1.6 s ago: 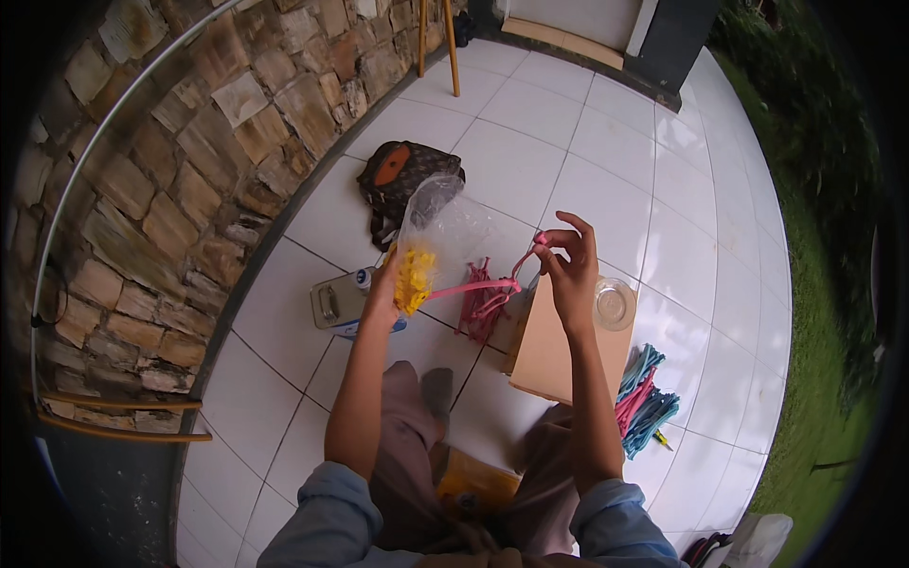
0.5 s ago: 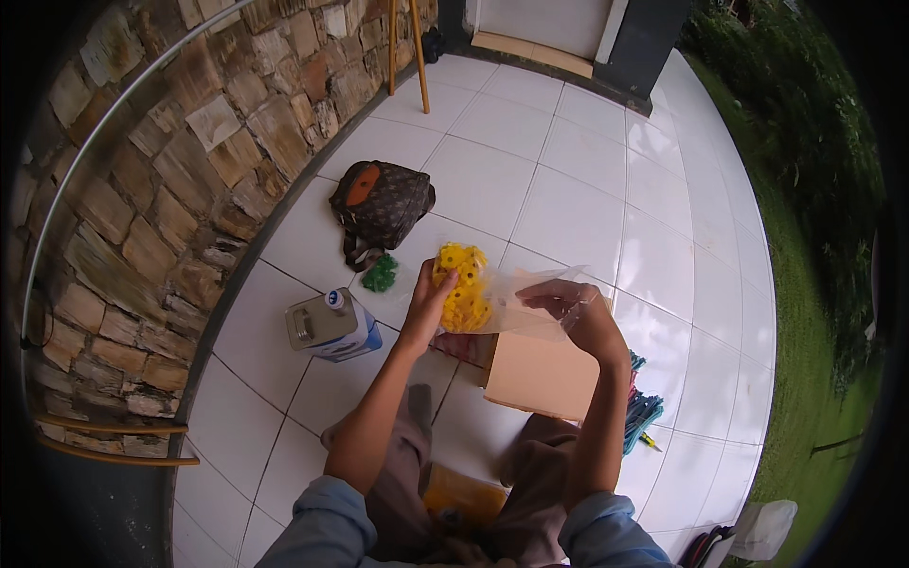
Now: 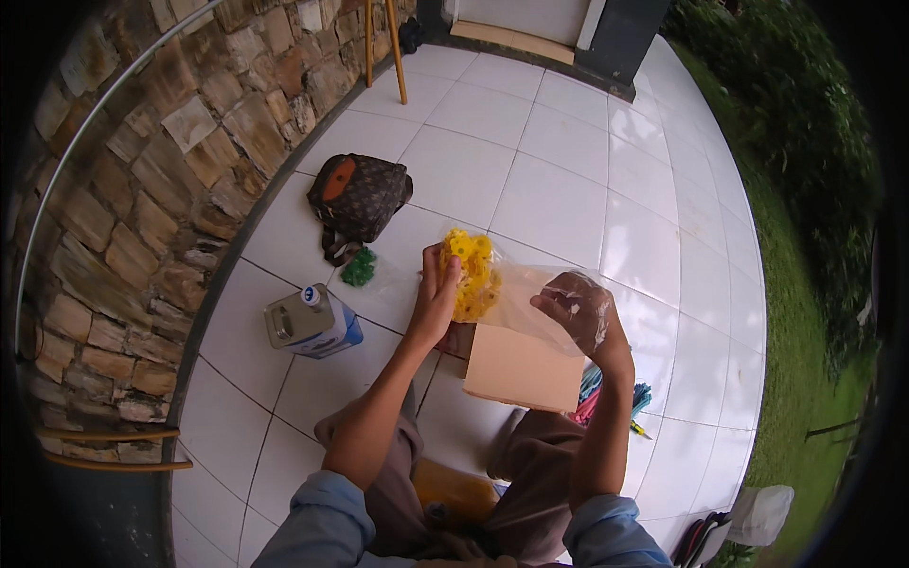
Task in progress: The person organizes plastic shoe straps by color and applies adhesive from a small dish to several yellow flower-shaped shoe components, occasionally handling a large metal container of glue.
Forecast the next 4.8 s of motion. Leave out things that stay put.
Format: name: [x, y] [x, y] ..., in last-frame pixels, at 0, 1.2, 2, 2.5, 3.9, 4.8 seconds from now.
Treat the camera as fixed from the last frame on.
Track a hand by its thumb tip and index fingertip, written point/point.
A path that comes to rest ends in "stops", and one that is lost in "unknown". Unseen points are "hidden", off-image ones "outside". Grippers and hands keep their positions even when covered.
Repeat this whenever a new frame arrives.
clear plastic bag of yellow flowers: [490, 284] [492, 294] [484, 290] [463, 289] [508, 320] [504, 314]
yellow plastic flower: hidden hidden hidden [541, 297] [523, 348] [523, 348]
left hand: [459, 255]/[457, 247] [481, 282]/[483, 275] [478, 278]/[474, 267] [446, 258]/[442, 253] [503, 304]/[495, 292] [508, 311]/[488, 267]
right hand: [548, 299]/[548, 291] [493, 293]/[516, 270] [497, 289]/[511, 269] [546, 295]/[553, 277] [530, 309]/[527, 294] [528, 323]/[530, 298]

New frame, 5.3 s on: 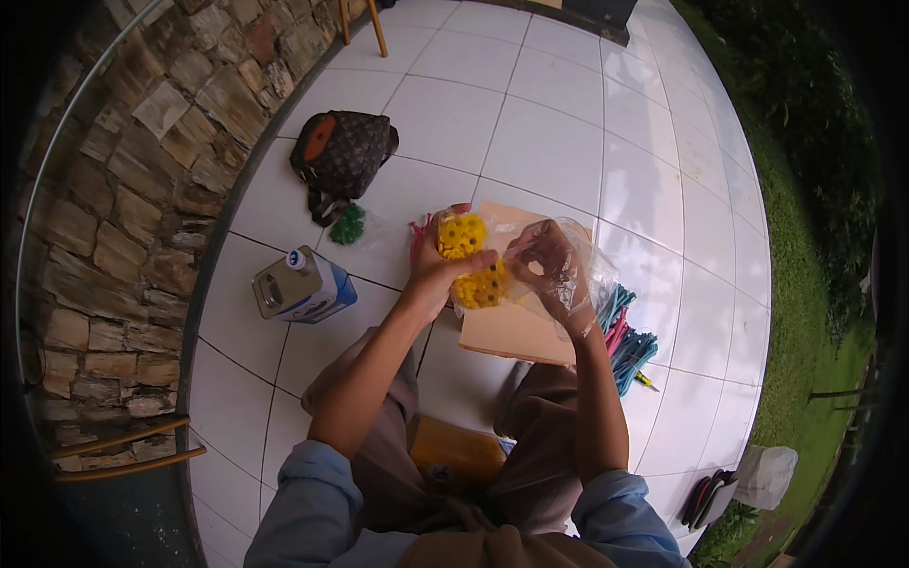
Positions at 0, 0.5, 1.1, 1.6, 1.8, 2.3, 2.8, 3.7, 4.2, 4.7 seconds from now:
clear plastic bag of yellow flowers: [490, 261] [466, 252] [421, 229] [434, 234] [427, 245] [377, 276] [385, 278] stops
yellow plastic flower: hidden [495, 251] [508, 277] [503, 282] [503, 282] [503, 282] [503, 282] [535, 271] [555, 263] [538, 276]
left hand: [490, 259]/[469, 209] [469, 244]/[439, 204] [399, 215]/[392, 208] [417, 225]/[389, 215] [422, 244]/[384, 209] [369, 273]/[364, 265] [375, 252]/[370, 240] [502, 302]/[511, 287] [550, 271]/[556, 250] [532, 277]/[540, 261]
right hand: [508, 263]/[517, 243] [506, 249]/[516, 238] [521, 270]/[518, 257] [540, 221]/[566, 185] [467, 224]/[519, 175] [387, 263]/[384, 222] [402, 265]/[401, 226] [530, 297]/[535, 281] [561, 270]/[579, 250] [547, 279]/[568, 250]

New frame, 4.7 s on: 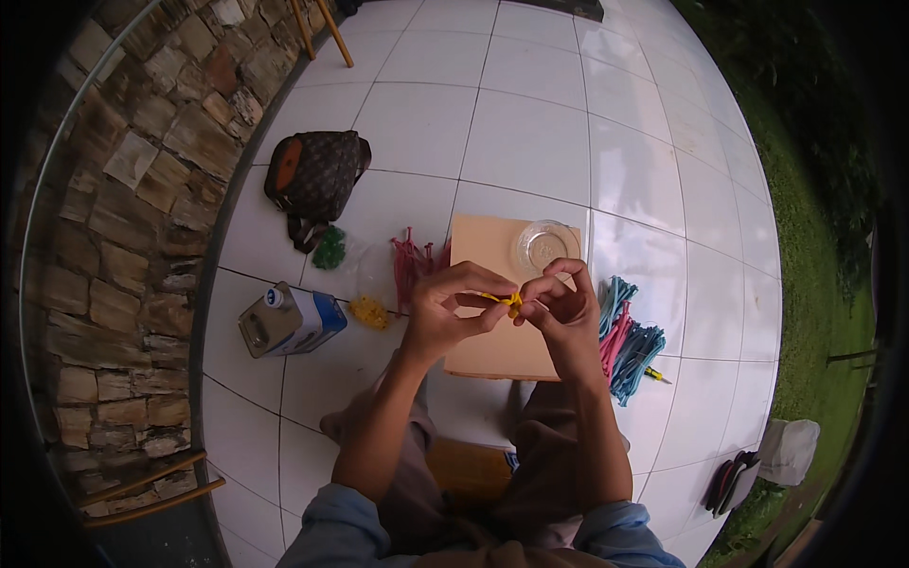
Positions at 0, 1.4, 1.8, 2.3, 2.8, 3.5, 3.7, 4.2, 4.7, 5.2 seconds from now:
yellow plastic flower: [514, 301] [536, 276] [532, 283] [529, 287] [484, 294] [514, 277] [520, 267] [520, 263] [525, 252] [529, 261]
left hand: [505, 305]/[511, 288] [525, 291]/[522, 286] [521, 294]/[515, 282] [521, 290]/[482, 275] [494, 320]/[498, 313] [513, 275]/[507, 273] [515, 264]/[511, 262] [516, 260]/[512, 258] [517, 249]/[513, 247] [518, 260]/[505, 251]
right hand: [521, 307]/[544, 269] [537, 286]/[557, 262] [538, 289]/[561, 265] [532, 296]/[560, 268] [532, 306]/[543, 287] [544, 272]/[548, 249] [541, 269]/[544, 245] [542, 266]/[541, 246] [567, 255]/[560, 236] [562, 279]/[542, 253]

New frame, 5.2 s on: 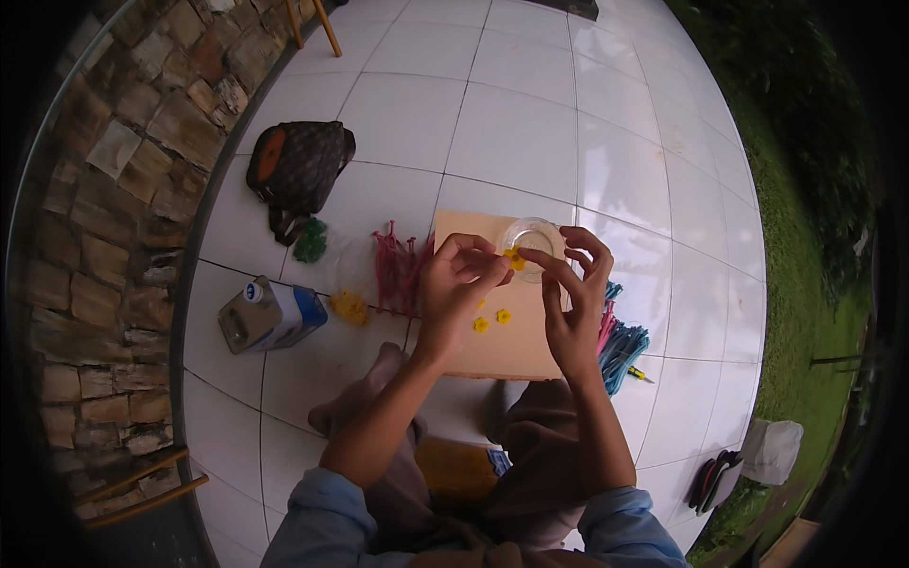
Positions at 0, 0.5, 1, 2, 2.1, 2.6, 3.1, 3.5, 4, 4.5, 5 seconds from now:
yellow plastic flower: [514, 260] [515, 254] [518, 251] [519, 254] [529, 262] [527, 264] [496, 234] [501, 230] stops
left hand: [503, 260]/[489, 249] [505, 260]/[483, 256] [510, 260]/[482, 263] [510, 261]/[472, 271] [518, 264]/[480, 274] [523, 271]/[484, 283] [491, 239]/[475, 248] [495, 236]/[485, 238] stops
right hand: [548, 280]/[528, 253] [552, 285]/[532, 258] [554, 289]/[531, 259] [555, 286]/[538, 261] [566, 283]/[549, 265] [560, 298]/[547, 277] [580, 254]/[577, 230] [523, 286]/[534, 251] [523, 286]/[531, 251] [521, 284]/[522, 253] [522, 285]/[530, 249]

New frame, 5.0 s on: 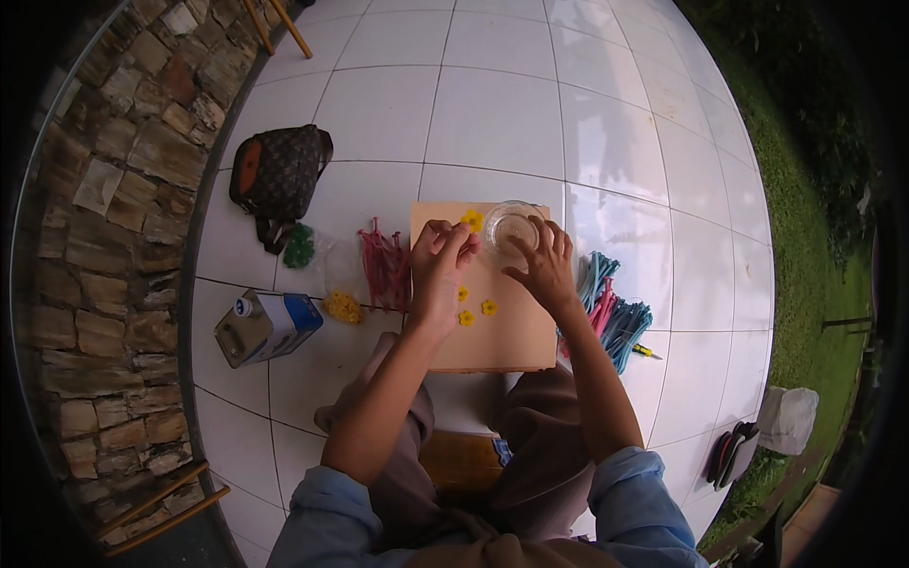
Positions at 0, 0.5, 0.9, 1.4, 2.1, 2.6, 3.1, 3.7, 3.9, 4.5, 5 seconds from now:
yellow plastic flower: [472, 220] [486, 222] [490, 227] [491, 227] [475, 222] [451, 240] [440, 242] stops
left hand: [464, 226]/[454, 232] [478, 229]/[461, 223] [484, 232]/[450, 235] [483, 231]/[450, 239] [470, 227]/[467, 219] [445, 238]/[440, 233] [395, 211]/[390, 208] [249, 329]/[231, 325] [258, 328]/[237, 328] [261, 320]/[259, 330] [238, 307]/[232, 319]
right hand: [510, 272]/[515, 235] [522, 257]/[509, 230] [520, 253]/[500, 231] [528, 253]/[512, 234] [556, 222]/[578, 216] [471, 250]/[468, 223] [445, 222]/[461, 219] [289, 325]/[287, 311] [270, 314]/[261, 282] [285, 339]/[261, 281] [268, 323]/[262, 281]

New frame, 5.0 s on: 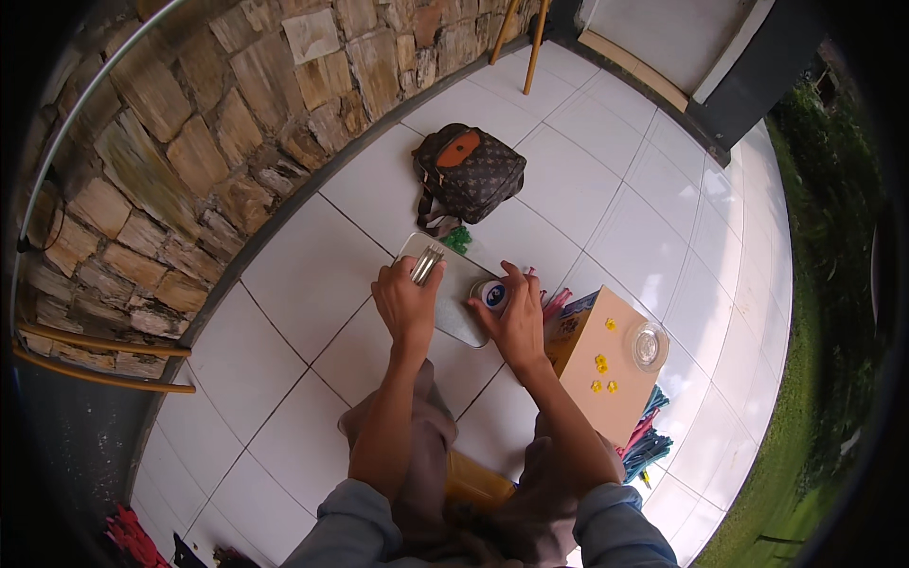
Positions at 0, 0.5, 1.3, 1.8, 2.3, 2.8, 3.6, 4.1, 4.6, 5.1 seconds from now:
large blue and white metal glue can: [452, 291] [489, 304] [523, 312] [536, 296] [573, 267] [612, 303] [614, 316] [627, 308] stops
small blue and white can cap: [494, 295] [581, 317] [584, 370] [584, 370] hidden hidden hidden hidden hidden hidden
left hand: [440, 268]/[418, 272] [490, 269]/[464, 270] [534, 277]/[503, 282] [541, 248]/[508, 250] [475, 307]/[453, 188] [584, 319]/[570, 226] [637, 333]/[673, 270] [647, 321]/[684, 270] [660, 320]/[690, 274] [656, 314]/[685, 265]
right hand: [472, 303]/[503, 270] [561, 332]/[583, 299] [550, 374]/[599, 335] [520, 349]/[615, 309] [607, 336]/[694, 277] [657, 351]/[702, 315] [633, 356]/[609, 343] [639, 354]/[613, 331] [646, 353]/[620, 326] [638, 347]/[613, 323]

